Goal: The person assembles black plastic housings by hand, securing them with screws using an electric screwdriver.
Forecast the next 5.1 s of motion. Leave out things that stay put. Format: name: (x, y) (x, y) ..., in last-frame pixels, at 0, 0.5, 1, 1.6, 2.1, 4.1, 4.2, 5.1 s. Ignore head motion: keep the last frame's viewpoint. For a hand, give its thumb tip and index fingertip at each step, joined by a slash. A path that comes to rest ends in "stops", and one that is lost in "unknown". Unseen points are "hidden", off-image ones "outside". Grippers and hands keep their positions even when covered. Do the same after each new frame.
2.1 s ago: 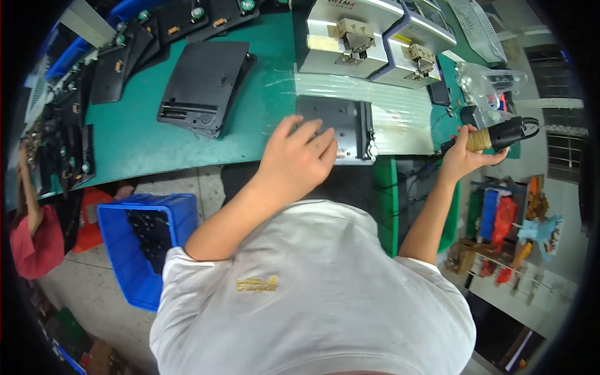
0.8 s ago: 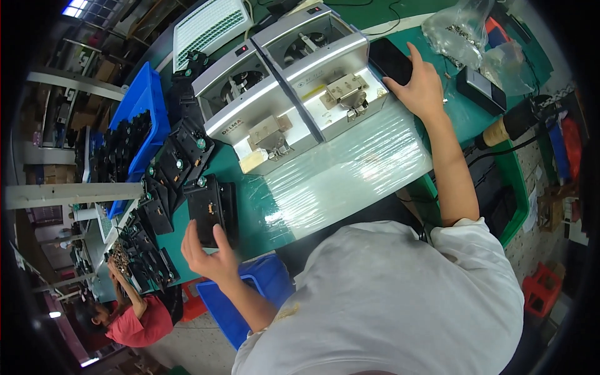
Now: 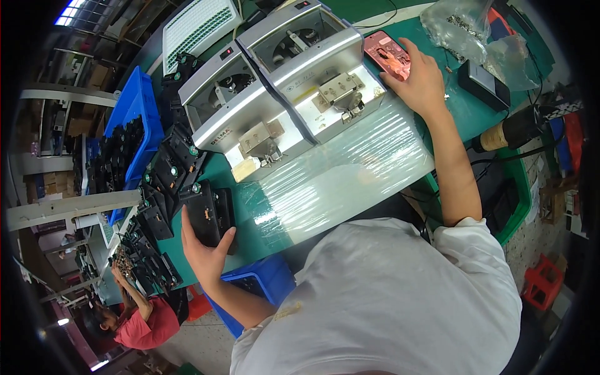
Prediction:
black plastic housing: (202, 215) (206, 215) (207, 219) (201, 223) (212, 218) (188, 227) (187, 225) (214, 224)
left hand: (231, 230)/(185, 205) (229, 230)/(189, 210) (230, 237)/(189, 216) (224, 237)/(182, 222) (233, 239)/(193, 213) (209, 239)/(168, 229) (209, 237)/(170, 228) (233, 251)/(187, 232)
right hand: (386, 74)/(402, 39) (388, 63)/(406, 32) (401, 50)/(419, 35) (407, 46)/(423, 35) (409, 44)/(427, 31) (275, 204)/(276, 198) (273, 205)/(275, 200) (282, 208)/(280, 197)

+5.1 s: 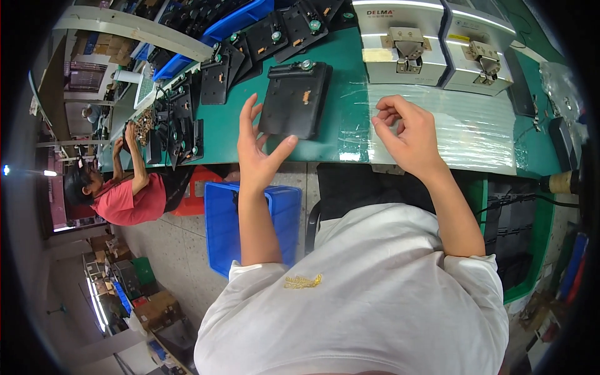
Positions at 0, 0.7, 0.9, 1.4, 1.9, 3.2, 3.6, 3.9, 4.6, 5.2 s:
black plastic housing: (292, 100) (329, 101) (329, 99) (309, 89) (307, 71) (308, 70) (307, 79) (314, 77) stops
stack of black plastic housings: (317, 105) (321, 138) (323, 135) (316, 111) (327, 92) (328, 89) (328, 94) (334, 92) (334, 92) (337, 98)
left hand: (297, 138)/(253, 96) (304, 141)/(253, 90) (317, 143)/(278, 84) (302, 121)/(260, 80) (313, 109)/(268, 69) (295, 96)/(274, 66) (302, 103)/(265, 64) (303, 107)/(268, 66) (303, 108)/(267, 67) (303, 112)/(267, 75)
right hand: (377, 121)/(381, 110) (350, 162)/(391, 104) (336, 152)/(372, 93) (343, 120)/(361, 57) (349, 104)/(362, 52) (348, 96)/(359, 59) (345, 110)/(359, 61) (354, 103)/(368, 54) (355, 99)/(366, 60) (357, 102)/(368, 72)

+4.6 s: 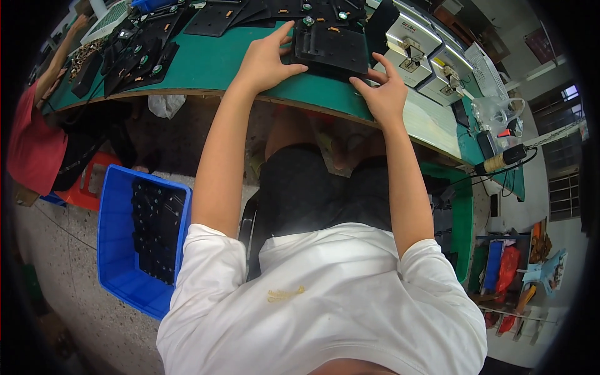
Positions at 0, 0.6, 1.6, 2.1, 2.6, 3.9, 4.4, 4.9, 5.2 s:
stack of black plastic housings: (329, 71) (332, 77) (334, 60) (332, 61) (333, 60) (320, 75) stops
black plastic housing: (132, 61) (132, 61) (132, 61) (132, 61) (132, 61) (132, 61) (132, 61) (129, 64) (147, 49)
loose pile of black housings: (150, 72) (150, 72) (150, 72) (150, 72) (150, 72) (150, 72) (150, 72) (145, 79) (158, 63)
left hand: (304, 70)/(291, 23) (309, 70)/(291, 28) (242, 48)/(234, 42) (245, 52)/(233, 40) (246, 54)/(233, 37) (244, 52)/(230, 46) (205, 43)/(195, 38) (121, 76)/(109, 97) (141, 69)/(124, 78)
right hand: (353, 79)/(373, 55) (357, 80)/(370, 63) (348, 82)/(335, 10) (349, 80)/(323, 15) (350, 76)/(321, 16) (348, 89)/(330, 12) (442, 133)/(444, 129) stops

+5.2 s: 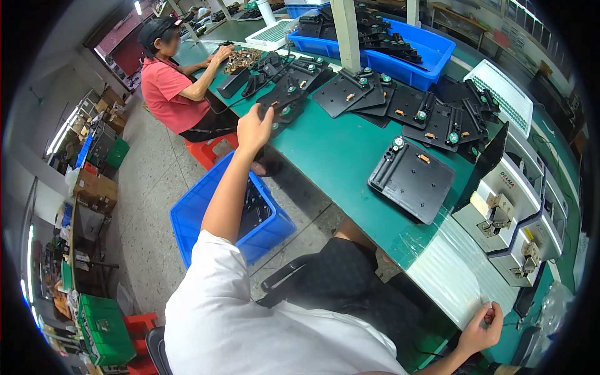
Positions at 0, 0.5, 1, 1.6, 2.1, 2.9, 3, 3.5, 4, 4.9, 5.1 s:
black plastic housing: (279, 95) (297, 95) (295, 95) (300, 94) (445, 263) (459, 280) (457, 283) (457, 280) stops
loose pile of black housings: (285, 112) (304, 115) stops
left hand: (272, 108)/(259, 106) (294, 112)/(277, 101) (303, 108)/(277, 83) (313, 117)/(292, 67) (419, 290)/(460, 225) (425, 293)/(469, 258) (424, 292)/(466, 258) (427, 292)/(459, 259) stops
right hand: (490, 305)/(495, 304) (489, 304)/(495, 302) (491, 301)/(497, 299) (489, 301)/(495, 298) (494, 304)/(498, 302) (515, 362)/outside (509, 372)/outside unknown

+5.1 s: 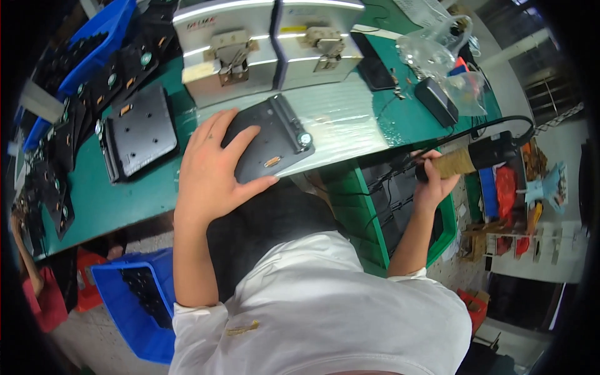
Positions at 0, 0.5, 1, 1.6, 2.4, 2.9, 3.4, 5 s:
electric screwdriver with taped grip: (464, 159) (464, 126) outside outside (363, 51) (364, 53) (351, 53) outside
left hand: (266, 176)/(252, 130) (269, 176)/(252, 126) (270, 172)/(252, 127) (273, 177)/(255, 130) (293, 207)/(297, 148) (295, 207)/(300, 150) (296, 205)/(303, 150) (290, 179)/(303, 142)
right hand: (423, 156)/(453, 142) (449, 147)/(440, 108) outside outside (382, 38)/(332, 4) (388, 41)/(342, 35) (367, 49)/(337, 72) outside/(254, 8)

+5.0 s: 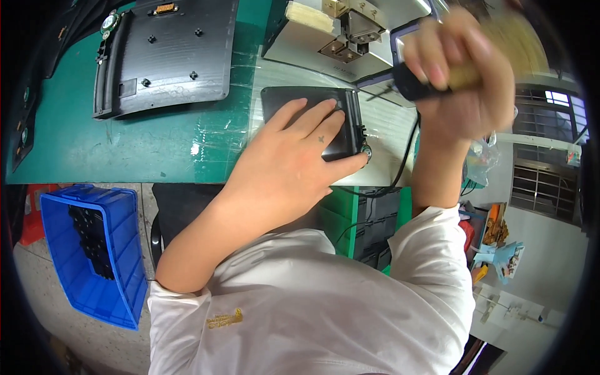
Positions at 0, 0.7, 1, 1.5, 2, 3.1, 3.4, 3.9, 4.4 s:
electric screwdriver with taped grip: (489, 54) (500, 127) (487, 118) (483, 134) (477, 156) (482, 166) (481, 168) (483, 178) (484, 179)
black plastic housing: (314, 124) (319, 134) (312, 129) (327, 134) stops
left hand: (325, 183)/(362, 155) (301, 107)/(303, 96) (296, 96)/(294, 92) (330, 159)/(340, 152) (348, 184)/(348, 183) (363, 191)/(360, 190) (361, 189)/(359, 189) (366, 188)/(355, 189) (362, 186)/(354, 191)
right hand: (488, 45)/(465, 36) (481, 116)/(468, 118) (474, 108)/(456, 110) (484, 126)/(468, 123) (484, 145)/(466, 131) (494, 189)/(483, 179) (496, 207)/(492, 188) (494, 221)/(501, 182) (492, 223)/(505, 168)

